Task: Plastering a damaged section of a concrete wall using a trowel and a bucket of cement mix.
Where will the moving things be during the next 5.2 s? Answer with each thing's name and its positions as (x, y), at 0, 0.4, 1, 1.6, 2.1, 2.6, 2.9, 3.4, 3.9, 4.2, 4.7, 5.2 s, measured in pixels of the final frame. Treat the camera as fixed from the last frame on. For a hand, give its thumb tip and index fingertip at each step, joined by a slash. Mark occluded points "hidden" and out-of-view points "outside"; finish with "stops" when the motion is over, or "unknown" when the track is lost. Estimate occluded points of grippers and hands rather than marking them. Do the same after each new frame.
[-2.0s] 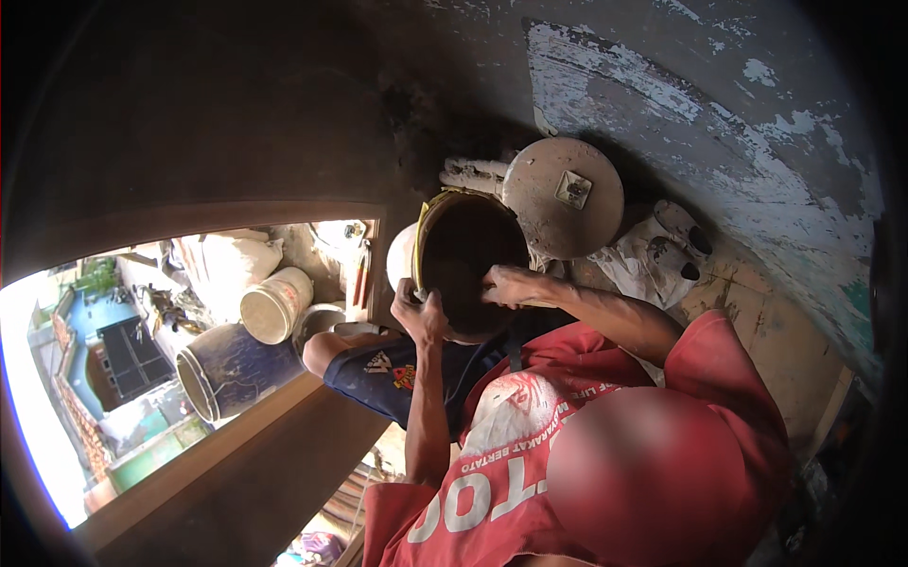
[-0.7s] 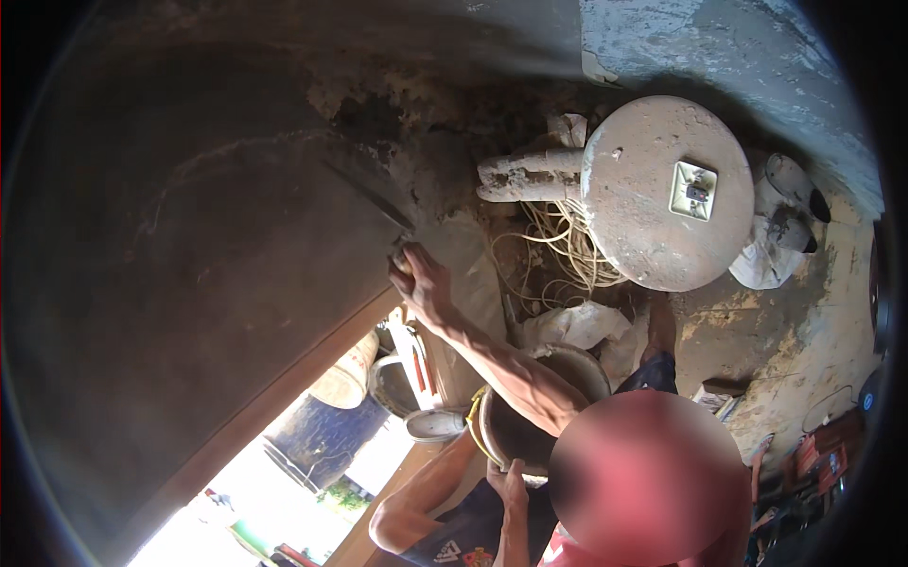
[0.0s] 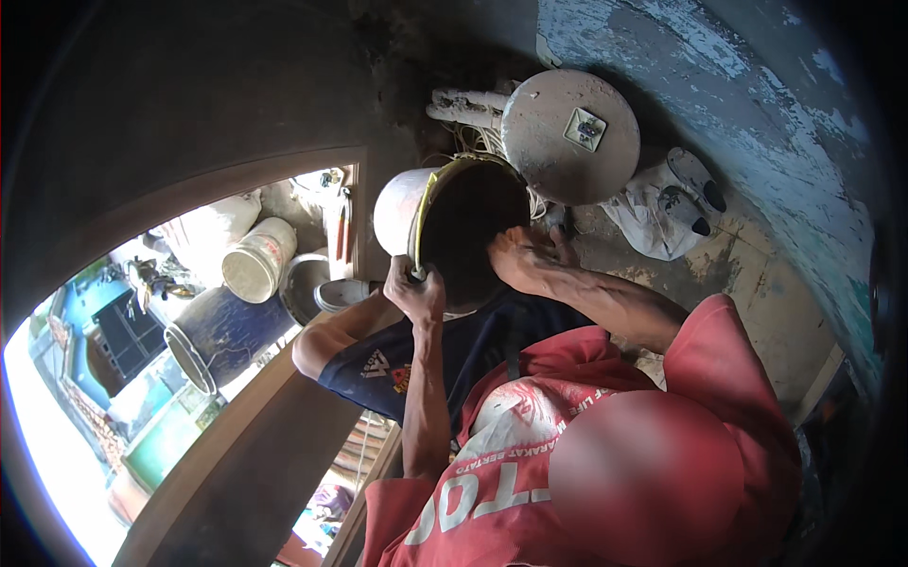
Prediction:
white cement bucket with yellow handle: (454, 232) (459, 236) (429, 223) (426, 261) (435, 285) (444, 239) (459, 228) (468, 235) (438, 220) (430, 226) (450, 269) (424, 292)
wooden-handled trowel: (492, 249) (478, 280) (463, 244) (479, 94) (381, 98) (492, 220) (490, 235) (474, 271) (471, 241) (478, 208) (448, 113) (469, 72)
left hand: (422, 268)/(412, 274) (417, 273)/(411, 279) (388, 266)/(382, 260) (396, 299)/(391, 286) (405, 321)/(399, 309) (409, 282)/(400, 285) (419, 264)/(407, 272) (422, 269)/(412, 276) (398, 262)/(391, 254) (407, 258)/(401, 255) (422, 307)/(418, 300) (420, 331)/(412, 322)
right hand: (532, 242)/(525, 234) (487, 295)/(500, 296) (481, 268)/(496, 274) (460, 123)/(464, 124) (365, 141)/(373, 136) (502, 253)/(504, 244) (489, 260)/(491, 257) (486, 288)/(500, 291) (499, 268)/(518, 271) (514, 246)/(520, 244) (449, 147)/(452, 152) (420, 94)/(429, 91)

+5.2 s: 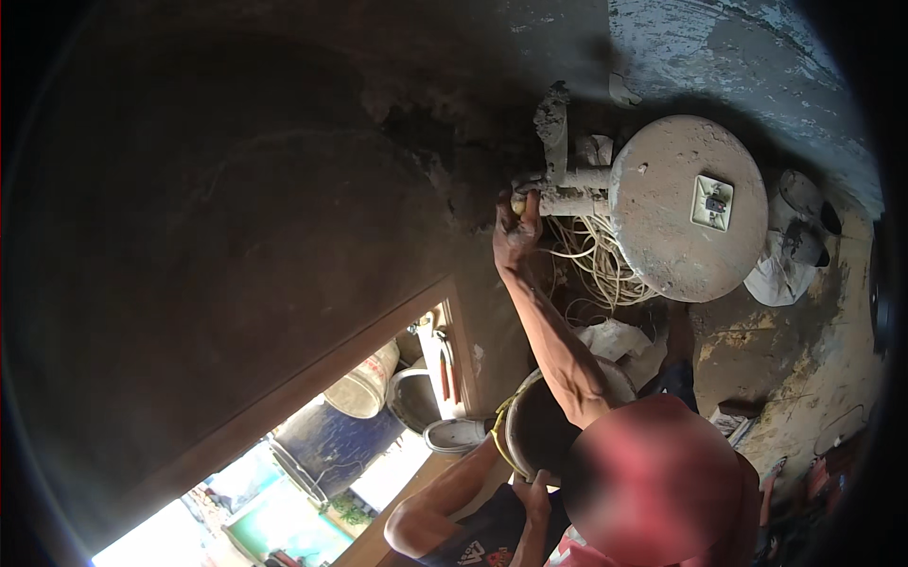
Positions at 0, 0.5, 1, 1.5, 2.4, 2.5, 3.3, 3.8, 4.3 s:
white cement bucket with yellow handle: (546, 425) (558, 425) (571, 429) stops
wooden-handled trowel: (550, 153) (466, 195) (424, 151) (476, 168) (447, 185) (435, 175) (453, 198) (444, 167) (440, 175)
left hand: (545, 470)/(536, 459) (553, 468)/(545, 459) (565, 470)/(560, 463) stops
right hand: (498, 197)/(508, 192) (451, 227)/(454, 232) (415, 173)/(421, 184) (472, 212)/(473, 212) (466, 213)/(471, 219) (451, 196)/(458, 205) (466, 216)/(476, 218) (461, 191)/(467, 183) (454, 199)/(464, 216)

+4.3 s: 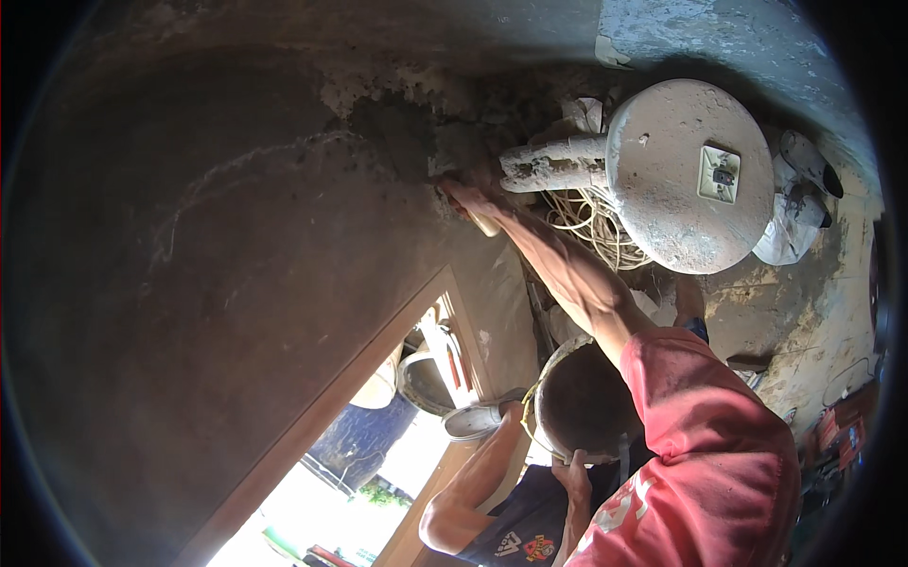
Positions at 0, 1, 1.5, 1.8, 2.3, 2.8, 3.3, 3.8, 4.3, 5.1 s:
white cement bucket with yellow handle: (585, 401) (590, 400) (596, 392) (580, 379) (567, 418) (599, 448) (620, 405) (602, 387) (588, 386) (575, 394)
wooden-handled trowel: (421, 160) (424, 161) (476, 185) (605, 290) (641, 350) (654, 375) (636, 399) (649, 391) (560, 229) (544, 118)
left hand: (581, 450)/(572, 441) (586, 447)/(577, 439) (582, 441)/(574, 434) (565, 429)/(557, 429) (536, 452)/(524, 461) (585, 465)/(573, 474) (566, 450)/(560, 462) (561, 443)/(557, 451) (567, 441)/(557, 434) (561, 451)/(550, 440)
right hand: (440, 184)/(453, 201) (435, 187)/(445, 208) (487, 208)/(501, 214) (640, 328)/(646, 304) (645, 361)/(643, 348) (662, 392)/(660, 379) (665, 409)/(679, 393) (677, 401)/(697, 400) (571, 284)/(584, 289) (529, 152)/(531, 147)

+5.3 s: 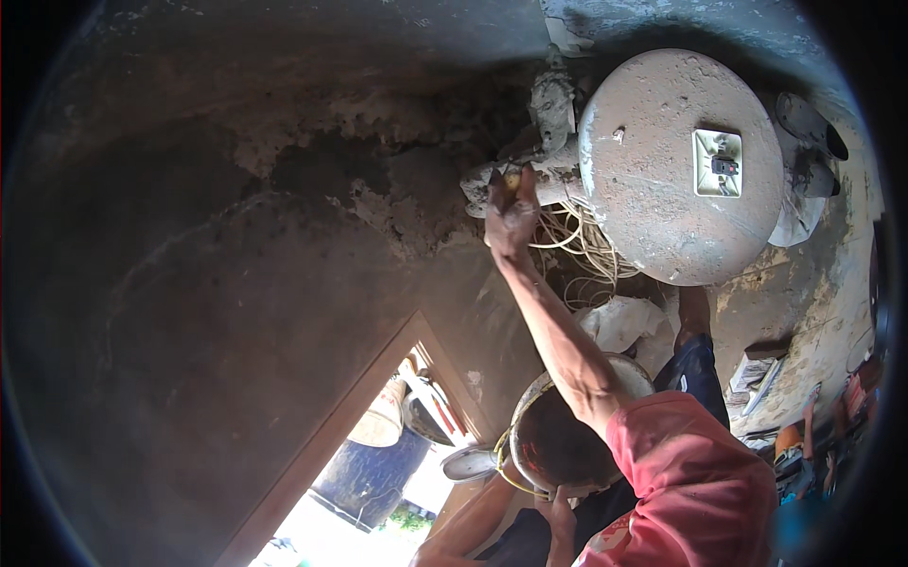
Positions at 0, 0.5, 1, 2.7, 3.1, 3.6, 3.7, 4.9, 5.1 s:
white cement bucket with yellow handle: (567, 432) (578, 420) (585, 433) (558, 419) (566, 440) (572, 424) (571, 416) (600, 474) (584, 455)
wooden-handled trowel: (550, 125) (525, 302) (624, 372) (519, 251) (505, 124) (408, 245) (557, 275) (641, 418) (611, 445)
left hand: (566, 485)/(551, 472) (566, 475)/(553, 462) (545, 492)/(536, 500) (534, 476)/(526, 467) (550, 492)/(538, 481) (551, 488)/(538, 475) (549, 474)/(537, 458) (565, 509)/(555, 520) (543, 500)/(537, 508)
right hand: (491, 177)/(498, 172) (539, 383)/(548, 368) (632, 387)/(629, 375) (542, 318)/(549, 315) (482, 186)/(492, 181) (406, 326)/(419, 312) (557, 353)/(570, 353) (645, 441)/(649, 425) (639, 465)/(661, 445)

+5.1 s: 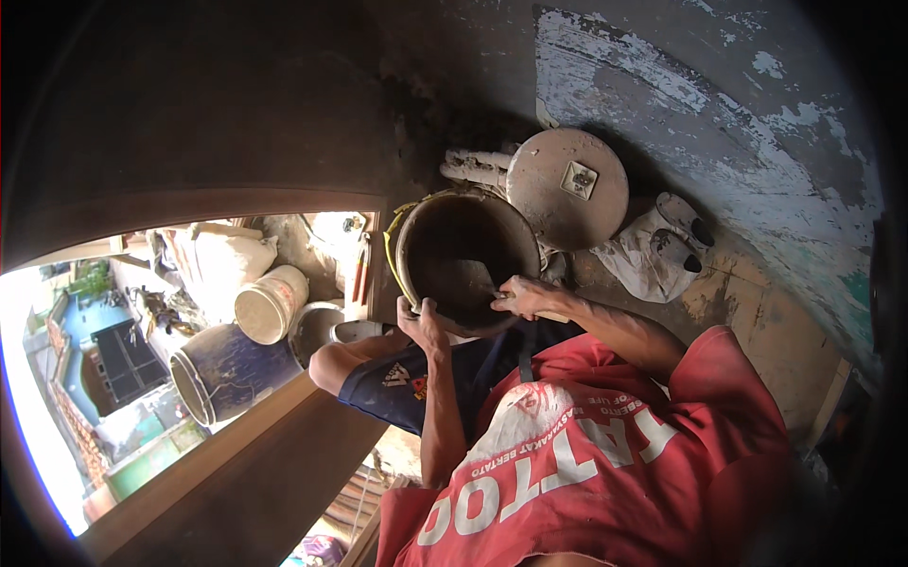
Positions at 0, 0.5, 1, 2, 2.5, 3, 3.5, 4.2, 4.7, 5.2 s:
white cement bucket with yellow handle: (465, 262) (438, 252) (434, 271) (442, 325) (429, 312) (444, 320) (446, 309) (451, 320) (460, 321) (446, 311)
wooden-handled trowel: (478, 286) (470, 266) (460, 228) (425, 150) (436, 132) (433, 131) (422, 135) (416, 146) (450, 151) (524, 142)
left hand: (428, 299)/(423, 303) (406, 291)/(401, 289) (409, 309)/(403, 302) (412, 358)/(406, 349) (402, 343)/(398, 342) (421, 348)/(417, 347) (422, 335)/(416, 331) (429, 345)/(425, 341) (431, 343)/(426, 340) (417, 335)/(413, 337)
right hand: (493, 307)/(509, 307) (490, 292)/(501, 281) (477, 263)/(481, 265) (399, 174)/(407, 173) (422, 144)/(426, 145) (422, 138)/(427, 134) (418, 151)/(417, 153) (411, 166)/(411, 168) (437, 174)/(441, 174) (485, 156)/(492, 153)

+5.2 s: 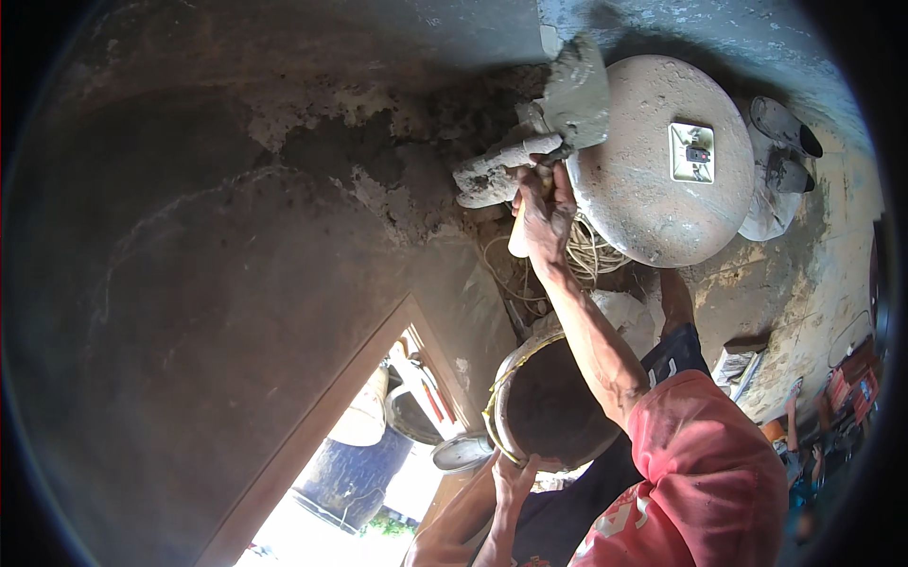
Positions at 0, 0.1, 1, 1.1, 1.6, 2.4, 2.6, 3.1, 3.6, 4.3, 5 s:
wooden-handled trowel: (573, 116) (587, 122) (425, 172) (407, 166) (433, 152) (425, 173) (410, 180) (398, 197) (513, 136) (409, 170) (372, 177)
right hand: (521, 171)/(528, 157) (527, 175)/(536, 160) (422, 213)/(427, 204) (410, 200)/(413, 192) (429, 187)/(430, 193) (423, 196)/(425, 202) (411, 204)/(415, 210) (407, 229)/(409, 223) (456, 202)/(463, 194) (412, 185)/(413, 204) (393, 193)/(396, 214)

